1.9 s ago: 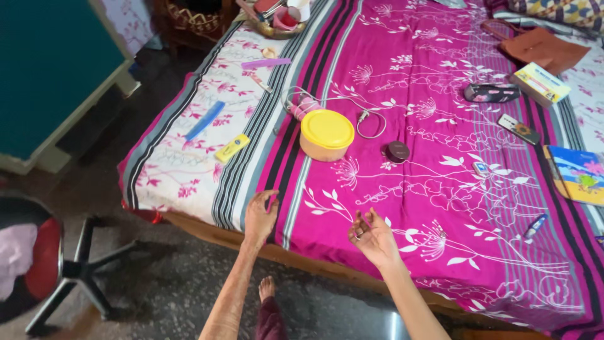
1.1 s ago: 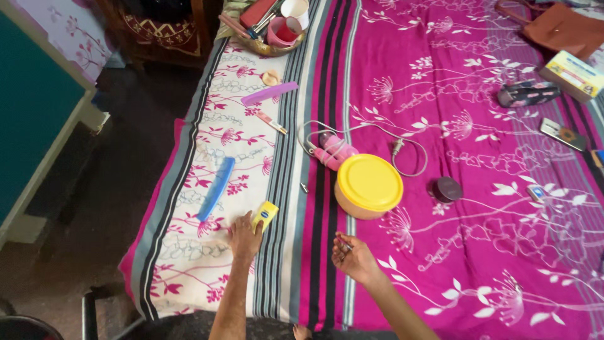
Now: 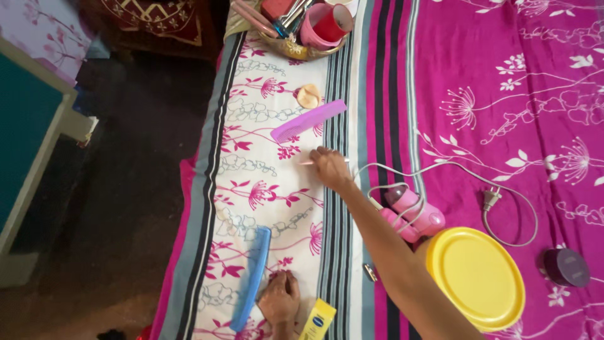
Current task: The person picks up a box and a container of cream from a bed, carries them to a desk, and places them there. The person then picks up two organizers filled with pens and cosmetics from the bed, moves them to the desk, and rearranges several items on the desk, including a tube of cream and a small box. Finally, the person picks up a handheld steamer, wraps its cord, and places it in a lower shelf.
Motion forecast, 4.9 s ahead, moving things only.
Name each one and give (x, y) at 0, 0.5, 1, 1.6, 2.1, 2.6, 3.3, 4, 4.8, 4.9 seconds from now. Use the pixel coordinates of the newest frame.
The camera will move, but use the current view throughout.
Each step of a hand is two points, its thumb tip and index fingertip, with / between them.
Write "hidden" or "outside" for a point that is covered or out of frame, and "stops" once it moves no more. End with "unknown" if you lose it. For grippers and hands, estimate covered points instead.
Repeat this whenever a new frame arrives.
pink and white cream tube: (321, 161) (300, 129) (312, 102) hidden hidden hidden hidden hidden hidden hidden
purple comb: (309, 120) (310, 129) (315, 98) (308, 243) outside outside hidden hidden hidden hidden
blue comb: (251, 278) (251, 278) (251, 278) (251, 278) (251, 265) outside outside hidden hidden hidden
round beige powder puff: (308, 95) (308, 95) (305, 103) (294, 206) (392, 329) outside outside hidden hidden hidden
left hand: (289, 275)/(285, 274) (290, 280)/(286, 278) (289, 281)/(284, 278) (286, 270)/(285, 279) (257, 284)/(243, 279) outside outside unknown
right hand: (321, 162)/(313, 153) (307, 142)/(296, 121) (309, 107)/(320, 105) (308, 209)/(296, 210) (392, 326)/(391, 335) outside outside unknown

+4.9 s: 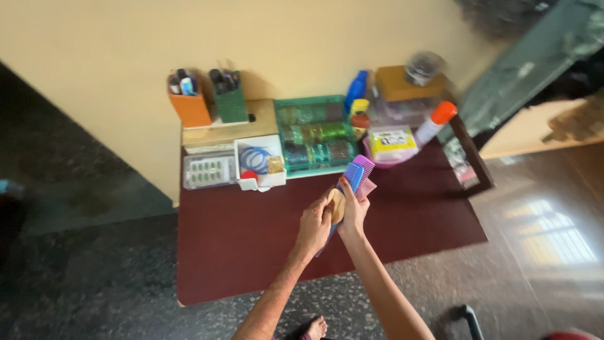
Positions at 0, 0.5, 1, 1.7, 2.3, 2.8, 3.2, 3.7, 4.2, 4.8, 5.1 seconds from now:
pink and white cream tube: (366, 188) (294, 175) (277, 162) (276, 130) (272, 130) (302, 120) (298, 117) (271, 127) (208, 98) (314, 141) (341, 147)
purple comb: (361, 166) (282, 136) (235, 133) (250, 127) stops
blue comb: (348, 184) (269, 149) (234, 144) (226, 131) stops
round beige powder puff: (336, 205) (247, 157) (189, 133) (201, 155) (208, 152) (275, 107) (264, 104) stops
left hand: (328, 205)/(331, 189) (243, 158)/(250, 146) (190, 134)/(195, 126) (193, 150)/(188, 143) (198, 153)/(201, 150) (233, 148)/(235, 142) (219, 152)/(221, 146) (264, 157)/(267, 148) (201, 93)/(194, 80) (327, 130)/(328, 114) (339, 128)/(335, 115)
right hand: (343, 182)/(345, 181) (287, 151)/(286, 153) (269, 141)/(275, 143) (260, 127)/(270, 132) (258, 128)/(265, 127) (288, 105)/(288, 106) (297, 92)/(297, 99) (278, 128)/(277, 121) (281, 153)/(277, 148) (318, 143)/(322, 130) (337, 152)/(334, 152)

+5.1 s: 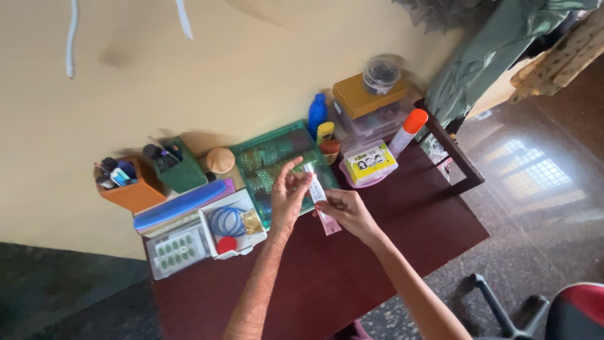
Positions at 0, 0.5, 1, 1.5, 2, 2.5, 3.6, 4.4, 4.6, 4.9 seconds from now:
pink and white cream tube: (321, 201) (342, 165) (346, 181) (342, 187) (341, 186) (346, 195) (358, 195) hidden hidden hidden
left hand: (313, 177)/(304, 160) (302, 207)/(296, 192) (281, 232)/(281, 224) (280, 241)/(281, 233) (279, 239)/(281, 232) (280, 238)/(283, 231) (443, 284)/(443, 251) outside outside outside
right hand: (318, 205)/(315, 204) (342, 167)/(338, 174) (348, 191)/(356, 192) (341, 193)/(349, 195) (346, 192)/(349, 195) (345, 201)/(354, 196) (429, 254)/(402, 231) outside outside outside

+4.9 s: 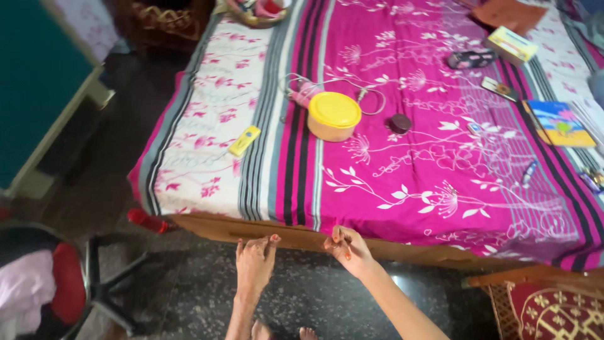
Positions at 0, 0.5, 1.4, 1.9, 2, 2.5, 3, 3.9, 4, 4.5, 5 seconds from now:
round dark brown cream jar: (399, 123) (399, 123) (399, 123) (397, 125) (393, 122) (372, 153) (347, 184) (336, 178) (322, 182) outside outside
small blue and red box: (475, 127) (475, 127) (475, 127) (475, 127) (475, 127) (475, 127) (473, 134) (402, 102) (389, 96) (248, 279) outside
left hand: (275, 239)/(271, 241) (280, 196)/(280, 200) (328, 169)/(328, 167) (337, 169)/(336, 167) (348, 165)/(345, 162) (371, 156)/(357, 153) (345, 187)/(333, 179) (331, 182)/(319, 181) (317, 186)/(306, 187) outside outside
right hand: (335, 235)/(339, 240) (340, 199)/(338, 197) (405, 137)/(402, 137) (397, 131)/(395, 136) (395, 128)/(391, 131) (404, 139)/(398, 140) (461, 145)/(472, 131) (392, 109)/(405, 99) (380, 105)/(393, 93) (248, 285)/(238, 260) outside

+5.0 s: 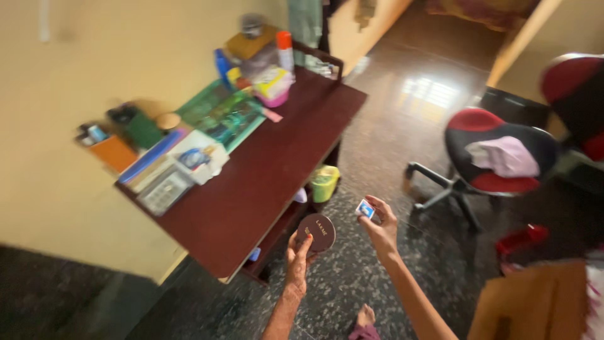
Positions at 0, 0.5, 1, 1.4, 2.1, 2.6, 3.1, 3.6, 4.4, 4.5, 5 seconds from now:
round beige powder puff: (168, 121) (168, 121) (168, 121) (168, 121) (168, 121) (168, 121) (171, 126) (132, 73) (163, 101) (165, 107) (165, 121)
round dark brown cream jar: (315, 233) (270, 174) (219, 148) (194, 147) (190, 141) (198, 121) (201, 97) (171, 99) (153, 106) (160, 112) (160, 112)
small blue and red box: (365, 210) (317, 162) (274, 148) (258, 147) (264, 142) (233, 128) (227, 110) (200, 112) (185, 123) (186, 121) (209, 107)
left hand: (309, 237)/(302, 230) (263, 182)/(261, 182) (218, 163)/(210, 165) (195, 159)/(183, 161) (191, 154)/(184, 154) (196, 139)/(193, 138) (189, 136)/(183, 128) (133, 90)/(133, 74) (166, 119)/(166, 105) (169, 125)/(169, 112) (183, 136)/(177, 121)
right hand: (362, 217)/(368, 198) (323, 156)/(309, 157) (270, 149)/(269, 153) (255, 147)/(254, 151) (265, 141)/(262, 146) (225, 124)/(227, 135) (222, 106)/(224, 113) (191, 110)/(196, 116) (177, 119)/(183, 122) (179, 118)/(183, 123) (210, 101)/(204, 107)

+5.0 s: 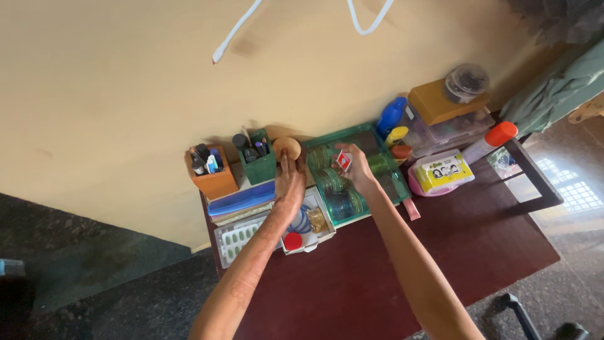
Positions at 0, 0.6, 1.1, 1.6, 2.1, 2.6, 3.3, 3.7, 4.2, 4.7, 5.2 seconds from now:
small blue and red box: (343, 161) (330, 165) (287, 192) (245, 189) (243, 188) (244, 181) (244, 176) (243, 178) (242, 181) stops
left hand: (296, 174)/(299, 155) (306, 183)/(307, 168) (284, 205)/(279, 187) (243, 204)/(242, 184) (247, 206)/(247, 183) (247, 198)/(249, 182) (249, 192)/(241, 176) (255, 188)/(245, 181) (242, 187)/(242, 177) (231, 217)/(228, 204) (306, 258)/(304, 224)
right hand: (347, 148)/(336, 147) (329, 157)/(323, 153) (285, 198)/(293, 173) (259, 193)/(258, 188) (264, 192)/(258, 190) (271, 193)/(266, 191) (266, 199)/(262, 193) (270, 199)/(267, 195) (269, 202)/(267, 198) (322, 185)/(318, 188) (322, 253)/(324, 221)

